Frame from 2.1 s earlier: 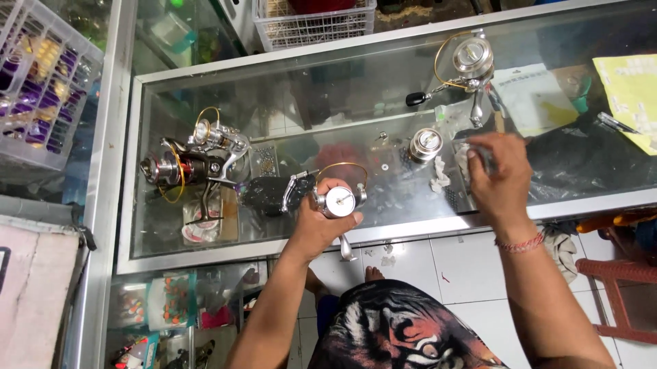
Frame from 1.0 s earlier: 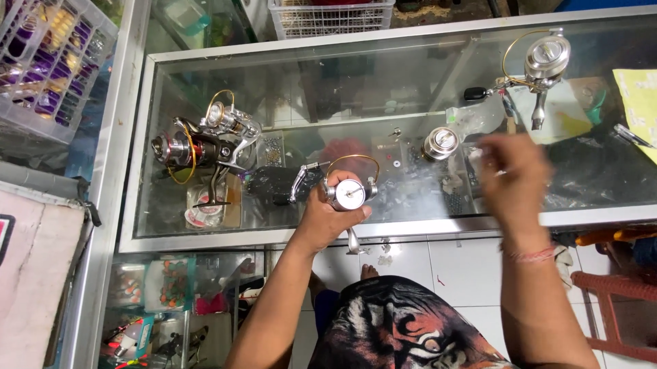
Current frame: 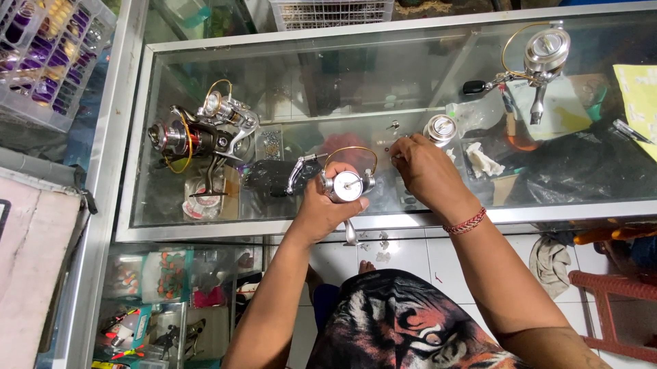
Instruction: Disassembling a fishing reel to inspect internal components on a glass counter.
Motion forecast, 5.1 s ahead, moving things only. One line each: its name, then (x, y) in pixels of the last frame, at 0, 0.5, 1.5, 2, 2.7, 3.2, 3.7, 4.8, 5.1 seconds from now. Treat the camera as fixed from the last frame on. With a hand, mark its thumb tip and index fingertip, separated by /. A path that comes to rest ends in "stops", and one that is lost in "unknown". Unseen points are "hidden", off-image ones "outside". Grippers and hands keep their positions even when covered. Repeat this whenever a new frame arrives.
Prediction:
right hand: (397, 163)/(394, 157) (401, 166)/(399, 160) (404, 171)/(407, 160) (403, 166)/(402, 159) (408, 161)/(400, 153) (405, 159)/(401, 157) (404, 166)/(400, 159) (360, 189)/(368, 177) (360, 188)/(370, 177)

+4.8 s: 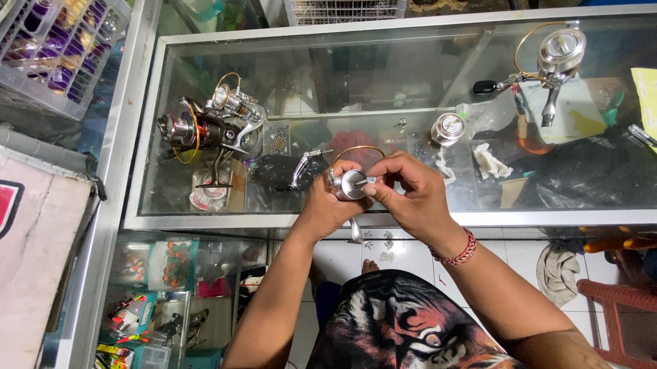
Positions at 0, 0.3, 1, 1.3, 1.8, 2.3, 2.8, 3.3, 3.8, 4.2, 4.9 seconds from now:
tiny dark washer: hidden hidden hidden hidden (394, 148) hidden hidden hidden (392, 151) (373, 176) (367, 185)
right hand: (364, 186)/(372, 173) (364, 184)/(374, 173) (354, 189)/(368, 179) (390, 170)/(398, 158) (405, 160)/(402, 144) (396, 152)/(399, 153) (397, 156)/(400, 153) (400, 159)/(404, 159) (395, 161)/(392, 155) (377, 181)/(377, 174) (372, 183)/(370, 180)

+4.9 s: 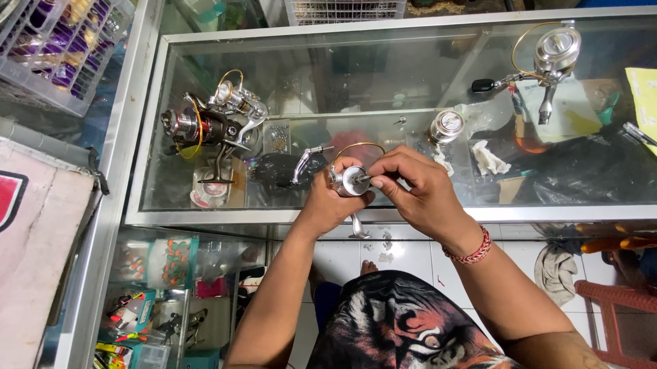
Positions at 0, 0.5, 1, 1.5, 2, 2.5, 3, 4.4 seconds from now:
silver fishing reel body without spool: (351, 180) (349, 180) (349, 178) (353, 178) (353, 178) (342, 172) (364, 146) (339, 142)
silver reel spool: (446, 127) (446, 127) (446, 127) (442, 133) (433, 138) stops
round silver and black drag knob: (450, 122) (450, 122) (446, 126) (444, 130) (436, 133) stops
left hand: (374, 202)/(364, 174) (373, 200)/(363, 174) (371, 196)/(362, 173) (373, 197)/(363, 175) (373, 197)/(363, 174) (367, 184)/(352, 164) (343, 176)/(328, 147) (351, 178)/(351, 176)
right hand: (373, 175)/(370, 173) (365, 178)/(363, 172) (418, 140)/(420, 130) (432, 140)/(438, 117) (426, 148)/(438, 119) (355, 235)/(345, 214) (368, 202)/(365, 201) (415, 152)/(418, 136)

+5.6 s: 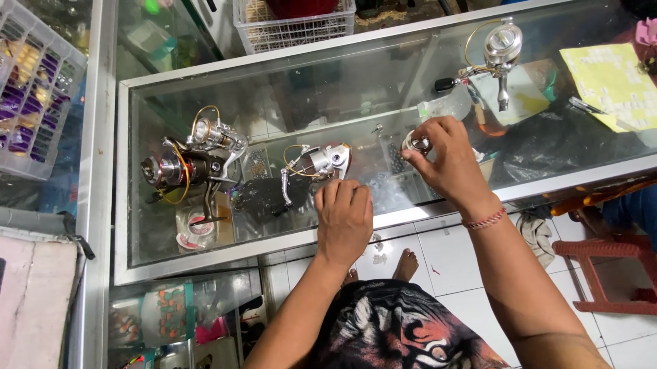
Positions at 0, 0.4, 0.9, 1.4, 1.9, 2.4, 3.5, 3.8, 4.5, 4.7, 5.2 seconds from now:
round silver and black drag knob: (420, 141) (418, 145) (413, 169) (388, 205) (378, 198) (389, 193) (390, 193) (390, 195) (389, 191) (388, 189) (388, 195)
crumpled white tissue: (477, 155) (477, 155) (477, 155) (477, 155) (477, 155) (462, 145) (404, 190) stops
left hand: (365, 193)/(365, 194) (379, 202)/(373, 199) (379, 207)/(375, 190) (391, 209)/(383, 193) (383, 205)/(373, 189) (392, 200)/(384, 180) (390, 199)/(392, 180) (390, 201)/(395, 182) (392, 200)/(391, 176) (390, 200)/(387, 178) (398, 204)/(392, 182)
right hand: (402, 152)/(415, 138) (420, 146)/(420, 141) (417, 162)/(412, 161) (391, 193)/(382, 199) (423, 186)/(416, 181) (443, 152)/(452, 141) (402, 187)/(397, 184) (402, 189)/(399, 190) (400, 189)/(395, 187) (398, 189)/(389, 187) (395, 195)/(386, 185)

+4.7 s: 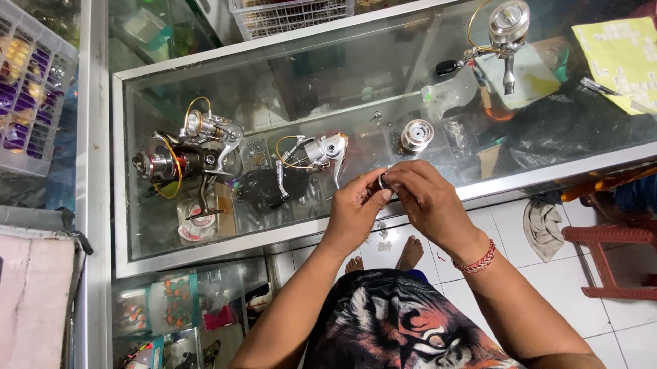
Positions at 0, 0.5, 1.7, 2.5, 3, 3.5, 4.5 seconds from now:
crumpled white tissue: (396, 188) (394, 187) (417, 173) (408, 167) (412, 171) (415, 175) (417, 166)
right hand: (392, 181)/(383, 179) (389, 188)/(380, 178) (404, 176)/(406, 162) (414, 157)/(400, 160) (411, 167)/(406, 158) (414, 171)/(401, 176) (411, 166)/(399, 165)

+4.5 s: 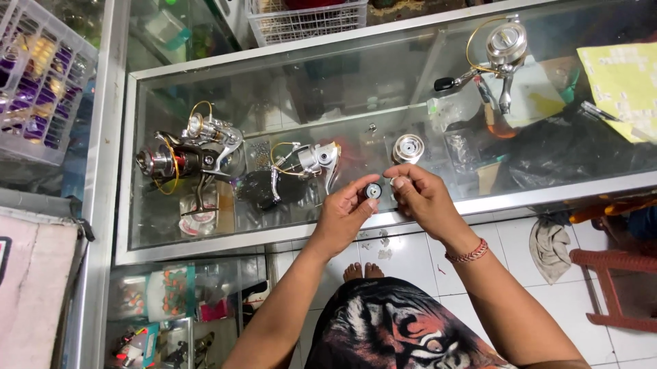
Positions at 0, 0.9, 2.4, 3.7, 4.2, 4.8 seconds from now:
silver reel spool: (408, 150) (408, 150) (408, 150) (392, 178) (366, 192) (374, 195)
round silver and black drag knob: (372, 191) (384, 183) (431, 138) (424, 133) stops
crumpled white tissue: (395, 181) (398, 185) hidden hidden (408, 186) (408, 184)
left hand: (374, 202)/(375, 176) (381, 193)/(385, 174) (374, 187)/(375, 179) (387, 207)/(383, 162) (376, 203)/(378, 181) (387, 206)/(385, 184)
right hand: (397, 179)/(386, 177) (397, 186)/(397, 179) (428, 140)/(434, 132) (384, 190)/(390, 165) (407, 191)/(397, 184) (422, 180)/(403, 176)

